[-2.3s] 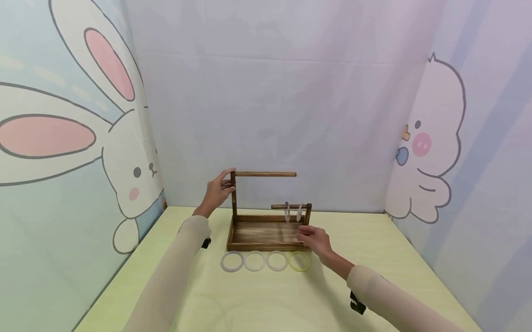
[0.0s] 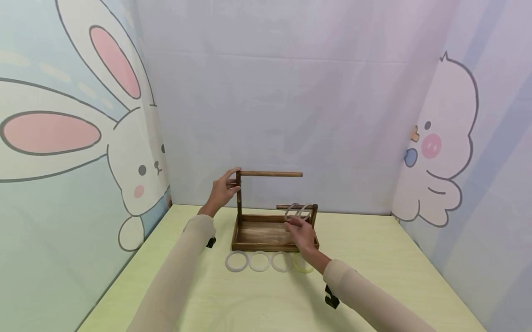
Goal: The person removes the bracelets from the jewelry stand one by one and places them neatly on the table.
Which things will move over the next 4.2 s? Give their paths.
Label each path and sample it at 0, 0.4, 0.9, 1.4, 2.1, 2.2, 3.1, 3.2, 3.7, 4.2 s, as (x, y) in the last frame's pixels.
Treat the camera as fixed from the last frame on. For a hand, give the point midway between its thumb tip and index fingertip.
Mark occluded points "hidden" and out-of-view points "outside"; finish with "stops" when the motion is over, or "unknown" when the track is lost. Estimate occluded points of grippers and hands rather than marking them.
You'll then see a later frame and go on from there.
translucent bangle with dark brown patch: (293, 212) (294, 212) (291, 213) (287, 214) (282, 213) (280, 213) (273, 220) (272, 221) (265, 233) (258, 247)
right hand: (288, 223) (285, 224) (286, 224) (286, 224) (282, 221) (281, 222) (279, 224) (278, 226) (272, 237) (266, 250)

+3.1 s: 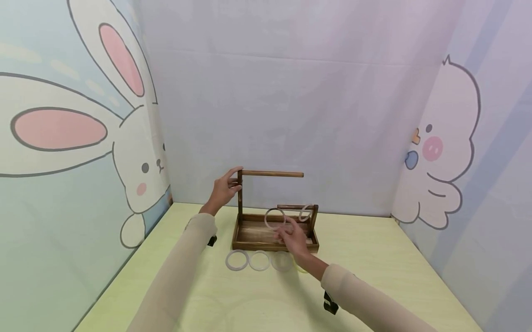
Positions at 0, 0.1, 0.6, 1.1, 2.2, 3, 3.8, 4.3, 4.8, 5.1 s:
translucent bangle with dark brown patch: (275, 219) (274, 221) (267, 232) (260, 246) (252, 269) (250, 277) (246, 278) stops
right hand: (281, 223) (280, 225) (274, 237) (267, 249) (258, 272) (256, 277) (253, 279) (254, 279) (255, 278) (259, 276)

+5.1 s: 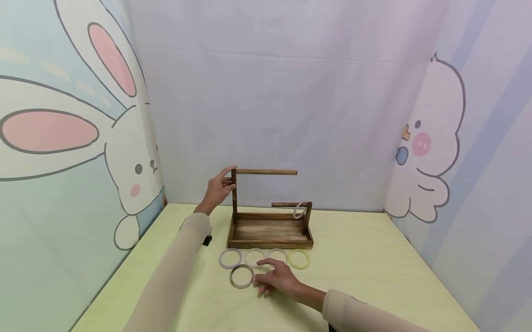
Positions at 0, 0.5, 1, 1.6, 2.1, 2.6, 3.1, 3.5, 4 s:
right hand: (255, 273) (268, 257) (281, 244) (294, 231) (298, 221) stops

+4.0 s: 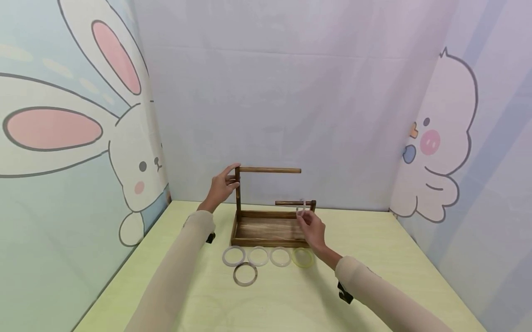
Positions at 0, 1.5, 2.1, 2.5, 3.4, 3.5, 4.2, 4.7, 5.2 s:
pale pinkish-white marbled bangle: (301, 209) (293, 209) (286, 209) (283, 209) (267, 220) (266, 221) (265, 239) (265, 252) (268, 263)
right hand: (299, 218) (297, 216) (291, 216) (287, 216) (273, 223) (272, 224) (273, 241) (273, 255) (276, 265)

